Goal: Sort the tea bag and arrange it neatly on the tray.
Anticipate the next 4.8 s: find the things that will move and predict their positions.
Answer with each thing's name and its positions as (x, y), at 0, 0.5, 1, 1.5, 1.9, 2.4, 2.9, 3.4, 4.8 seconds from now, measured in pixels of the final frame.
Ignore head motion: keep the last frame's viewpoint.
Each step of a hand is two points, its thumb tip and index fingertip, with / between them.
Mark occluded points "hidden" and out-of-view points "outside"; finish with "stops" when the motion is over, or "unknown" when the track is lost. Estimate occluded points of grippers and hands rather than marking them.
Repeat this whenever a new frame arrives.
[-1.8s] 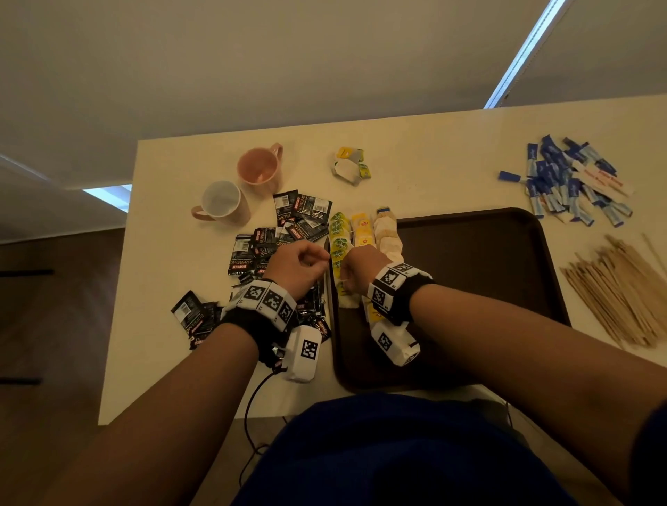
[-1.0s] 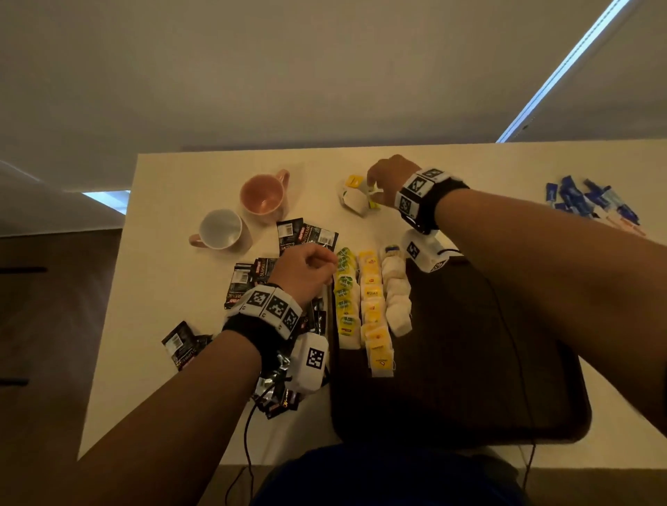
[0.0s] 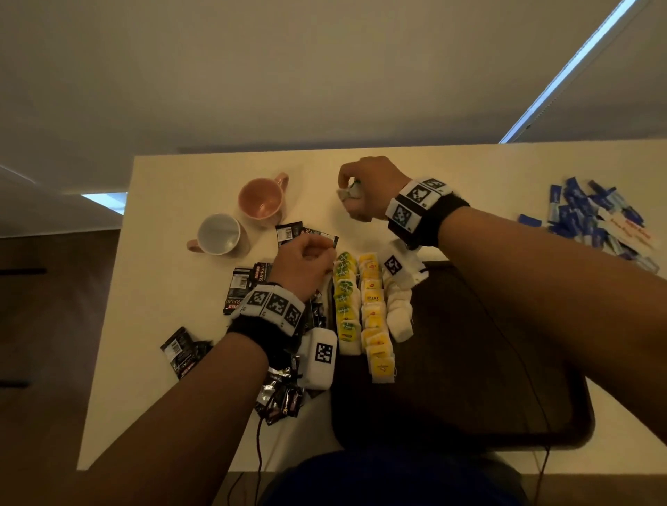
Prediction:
small bunch of tea bags: (350, 192) (343, 283) (349, 303) (350, 310) (344, 312) (328, 288) (335, 295) (329, 292) (313, 279)
tea bag with green tag: hidden hidden hidden hidden hidden (354, 304) (370, 291) (384, 283) (416, 271)
left hand: (335, 248)/(335, 245) (321, 246)/(371, 260) (330, 267)/(362, 281) (341, 267)/(365, 276) (335, 270)/(358, 279) (314, 265)/(343, 272) (333, 264)/(351, 274) (342, 301)/(338, 276) (315, 282)/(318, 267)
right hand: (342, 197)/(345, 186) (336, 302)/(329, 276) (355, 302)/(350, 289) (353, 297)/(338, 287) (352, 301)/(338, 299) (376, 306)/(378, 303) (376, 297)/(380, 293) (382, 279)/(391, 279) (417, 251)/(430, 257)

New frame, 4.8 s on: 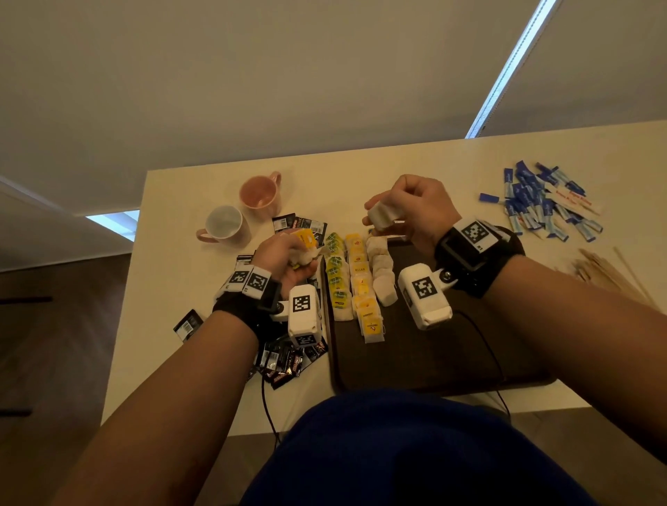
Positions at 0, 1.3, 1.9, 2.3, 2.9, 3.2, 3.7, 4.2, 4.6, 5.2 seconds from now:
small bunch of tea bags: (303, 244) (357, 213) (364, 183) (361, 179) (364, 209) (356, 223) (345, 230) (316, 237) (306, 230) (307, 236)
tea bag with green tag: (381, 216) (396, 205) (413, 185) (407, 181) (410, 218) (405, 229) (387, 238) (352, 244) (340, 300) (338, 308)
left hand: (305, 245)/(307, 236) (386, 206)/(388, 212) (393, 174)/(399, 189) (390, 168)/(390, 185) (398, 205)/(399, 220) (385, 220)/(392, 235) (376, 225)/(377, 236) (344, 239)/(343, 240) (330, 229)/(329, 233) (331, 233)/(330, 233)
right hand: (380, 201)/(390, 202) (396, 216)/(396, 213) (398, 247)/(389, 249) (404, 270)/(385, 261) (413, 198)/(408, 194) (408, 184)/(402, 179) (389, 225)/(385, 218) (349, 233)/(344, 229) (344, 297)/(342, 297) (339, 302)/(336, 295)

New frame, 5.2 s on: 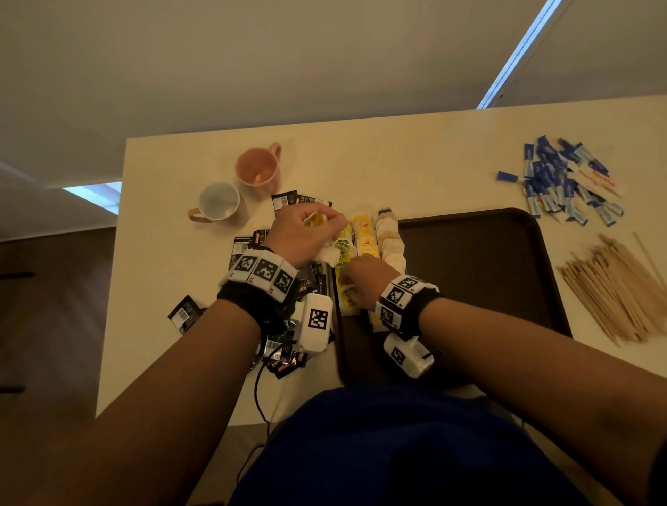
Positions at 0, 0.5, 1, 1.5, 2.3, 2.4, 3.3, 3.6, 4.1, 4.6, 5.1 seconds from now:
small bunch of tea bags: (317, 220) (316, 220) (322, 233) (321, 234) (323, 219) (328, 217) (330, 203) (316, 192) (322, 179) (327, 180) (326, 199)
tea bag with green tag: hidden hidden (336, 245) (349, 242) (386, 230) (389, 235) (386, 228) (372, 203) (386, 191) (393, 202) (392, 222)
left hand: (344, 217)/(343, 218) (345, 216)/(341, 219) (320, 188)/(338, 217) (329, 209)/(341, 215) (365, 205)/(358, 216) (372, 209)/(363, 217) (359, 198)/(363, 196) (351, 182)/(355, 192) (364, 166)/(368, 174) (368, 172)/(372, 182) (366, 198)/(368, 209)
right hand: (348, 289)/(344, 281) (348, 313)/(349, 296) (344, 256)/(354, 260) (360, 227)/(354, 228) (380, 201)/(377, 204) (375, 207)/(372, 206) (382, 213)/(384, 211) (381, 218)/(383, 221) (364, 254)/(353, 253) (366, 264)/(360, 255) (382, 191)/(378, 189)

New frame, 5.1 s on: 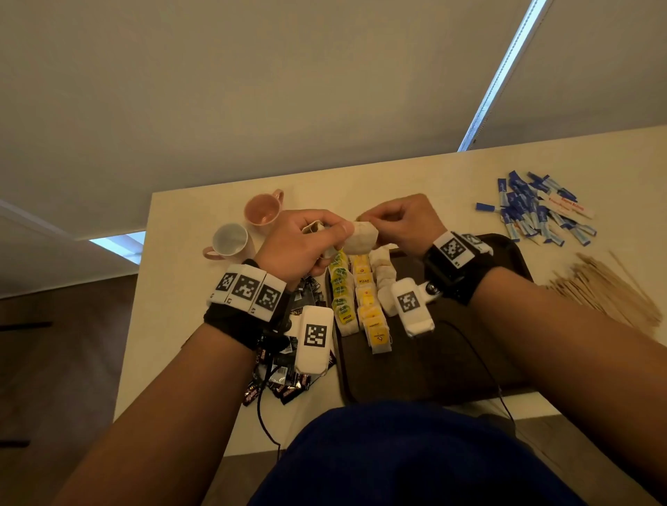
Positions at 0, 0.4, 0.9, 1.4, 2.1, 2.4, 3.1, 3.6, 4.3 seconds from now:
small bunch of tea bags: (314, 227) (314, 237) (310, 240) (304, 264) (297, 259) (296, 258) (307, 261) (314, 269) (331, 284)
tea bag with green tag: (360, 237) (357, 245) (346, 251) (337, 291) (343, 329) stops
tea bag with yellow tag: hidden hidden hidden hidden hidden hidden (310, 255) (333, 262) (354, 269)
left hand: (346, 225)/(348, 233) (346, 233)/(347, 244) (341, 235)/(341, 244) (332, 266)/(331, 268) (328, 257)/(323, 259) (330, 257)/(324, 258) (290, 227)/(324, 243) (331, 266)/(336, 251) (342, 257)/(352, 257)
right hand: (363, 221)/(360, 220) (360, 208)/(355, 209) (353, 239)/(352, 238) (343, 290)/(343, 285) (344, 318)/(344, 311) (341, 336)/(341, 309) (329, 249)/(331, 245) (332, 268)/(322, 251) (354, 266)/(358, 262)

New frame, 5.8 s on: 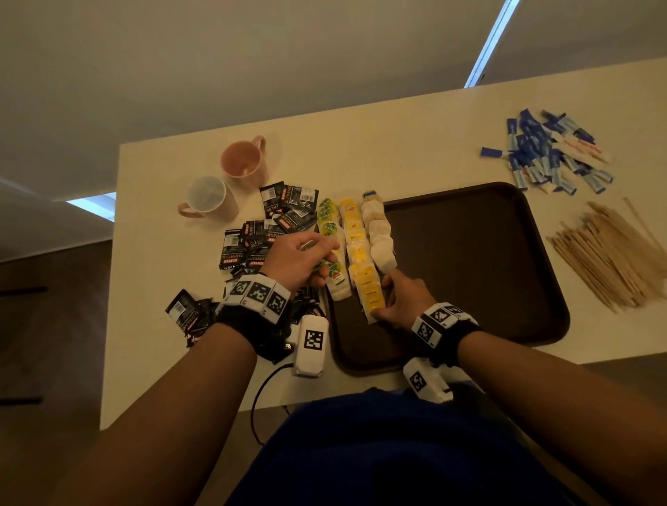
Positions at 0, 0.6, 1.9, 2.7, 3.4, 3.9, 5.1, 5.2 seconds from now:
tea bag with yellow tag: (374, 312) (369, 297) stops
tea bag with green tag: hidden hidden (311, 255) (345, 235) (344, 225) (351, 201) (349, 184) (351, 190)
left hand: (333, 240)/(338, 247) (324, 239)/(331, 247) (283, 206)/(340, 233) (339, 231)/(354, 218) (339, 207)/(342, 204) (356, 211)/(355, 192) (332, 170)/(338, 166) (334, 174)/(341, 170)
right hand: (372, 314)/(382, 290) (367, 299)/(378, 282) (331, 244)/(327, 238) (356, 214)/(353, 219) (352, 216)/(354, 207) (354, 208)/(353, 204) (363, 256)/(353, 251) (362, 248)/(358, 244)

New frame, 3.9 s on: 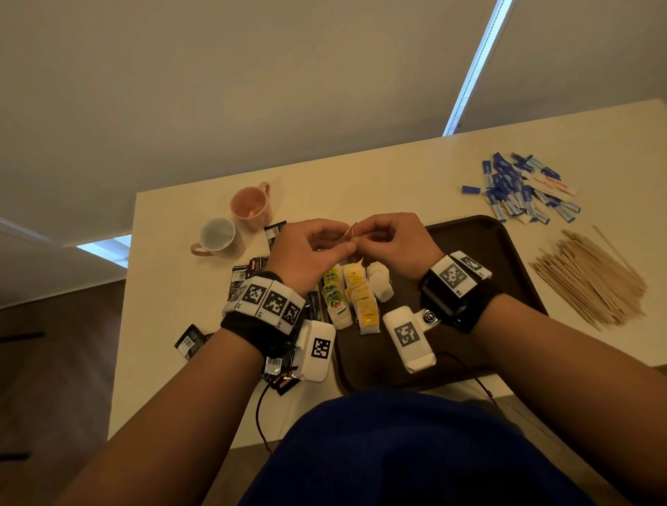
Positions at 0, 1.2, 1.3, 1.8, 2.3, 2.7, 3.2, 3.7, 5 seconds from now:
tea bag with green tag: (349, 236) (347, 222) (349, 227) (350, 264) (345, 256) (346, 262) (338, 324) (337, 328) (344, 323)
stack of white tea bags: (380, 285) (380, 285) (380, 285) (380, 285) (380, 285) (380, 285) (380, 285) (380, 285) (395, 273)
left hand: (353, 244)/(352, 228) (332, 211)/(337, 207) (334, 214)/(339, 211) (341, 249)/(345, 248) (337, 238)/(339, 240) (341, 254)/(340, 249) (316, 264)/(322, 262) (316, 266)/(323, 263) (325, 270)/(333, 268)
right hand: (352, 242)/(350, 238) (362, 285)/(352, 280) (360, 277)/(356, 274) (358, 225)/(354, 210) (355, 237)/(350, 229) (348, 255)/(351, 250) (338, 316)/(338, 316) (342, 331)/(336, 307) (399, 271)/(397, 265)

